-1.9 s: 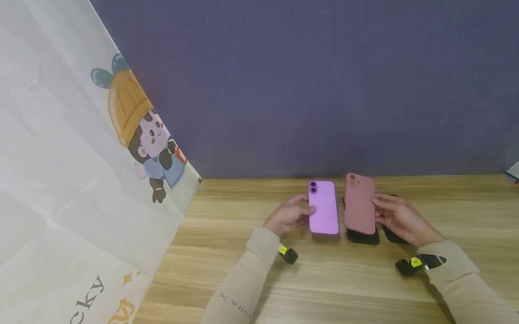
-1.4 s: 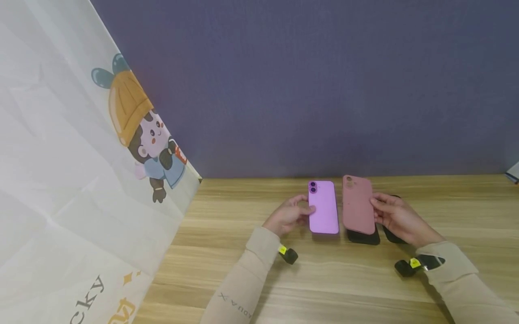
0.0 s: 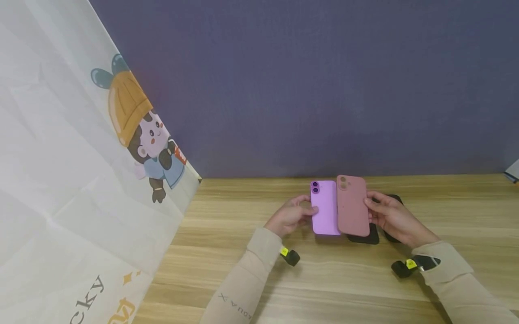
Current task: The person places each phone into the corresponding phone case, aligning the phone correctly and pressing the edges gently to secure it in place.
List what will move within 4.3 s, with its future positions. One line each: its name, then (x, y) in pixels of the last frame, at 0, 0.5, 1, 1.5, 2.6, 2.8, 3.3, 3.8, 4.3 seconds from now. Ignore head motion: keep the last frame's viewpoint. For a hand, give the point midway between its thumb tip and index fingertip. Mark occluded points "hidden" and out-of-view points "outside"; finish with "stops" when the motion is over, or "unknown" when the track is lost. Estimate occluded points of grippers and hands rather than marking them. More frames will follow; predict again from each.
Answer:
pink phone case: (353, 206) (351, 207) (350, 208) (348, 210) (345, 211) stops
left hand: (322, 209) (323, 209) (325, 209) (327, 210) (330, 212) stops
right hand: (367, 201) (366, 202) (364, 204) (362, 206) (356, 208) stops

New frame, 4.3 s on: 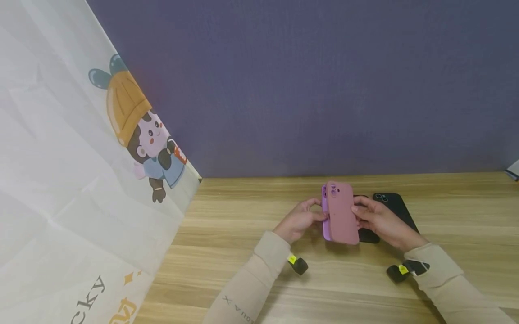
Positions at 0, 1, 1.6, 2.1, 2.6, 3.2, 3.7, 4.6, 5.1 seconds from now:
pink phone case: (342, 212) (342, 213) (340, 214) (340, 215) (336, 207) (333, 204) (334, 205) (334, 204) (338, 198)
right hand: (352, 207) (355, 211) (355, 211) (354, 211) (347, 220) (346, 226) (346, 226) (346, 226) (349, 220)

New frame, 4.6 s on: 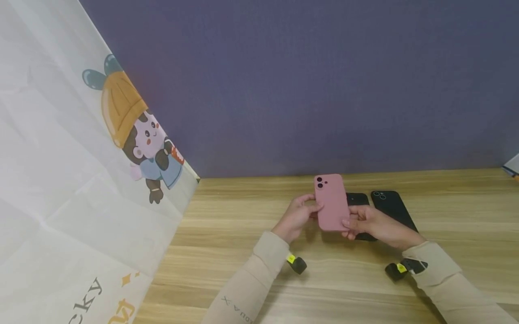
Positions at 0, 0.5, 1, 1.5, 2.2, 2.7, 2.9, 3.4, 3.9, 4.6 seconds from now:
pink phone case: (332, 202) (336, 196) (340, 193) (339, 194) (332, 200) (329, 205) (330, 206) (335, 212) (336, 214) (338, 215)
left hand: (328, 203) (333, 214) (335, 215) (335, 215) (331, 205) (328, 204) (328, 206) (333, 211) stops
right hand: (345, 224) (347, 218) (351, 212) (350, 215) (345, 220) (342, 225) (342, 224) (351, 212) stops

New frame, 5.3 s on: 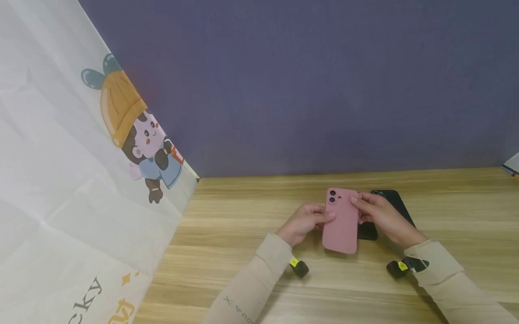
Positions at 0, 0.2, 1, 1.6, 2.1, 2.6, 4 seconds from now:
left hand: (339, 218) (339, 219) (341, 221) (340, 220) (330, 202) (330, 203) (331, 193)

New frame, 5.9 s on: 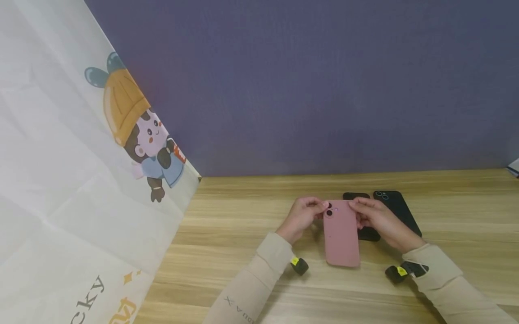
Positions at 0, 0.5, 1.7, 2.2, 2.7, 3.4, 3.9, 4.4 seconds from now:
pink phone case: (341, 232) (335, 237) (332, 227) (336, 216) (332, 218) stops
left hand: (332, 207) (327, 210) (323, 202) (329, 211) (323, 212) (322, 215) (324, 217) (326, 218)
right hand: (355, 210) (351, 220) (348, 224) (352, 216) (349, 214) (348, 215) (348, 215) (346, 219)

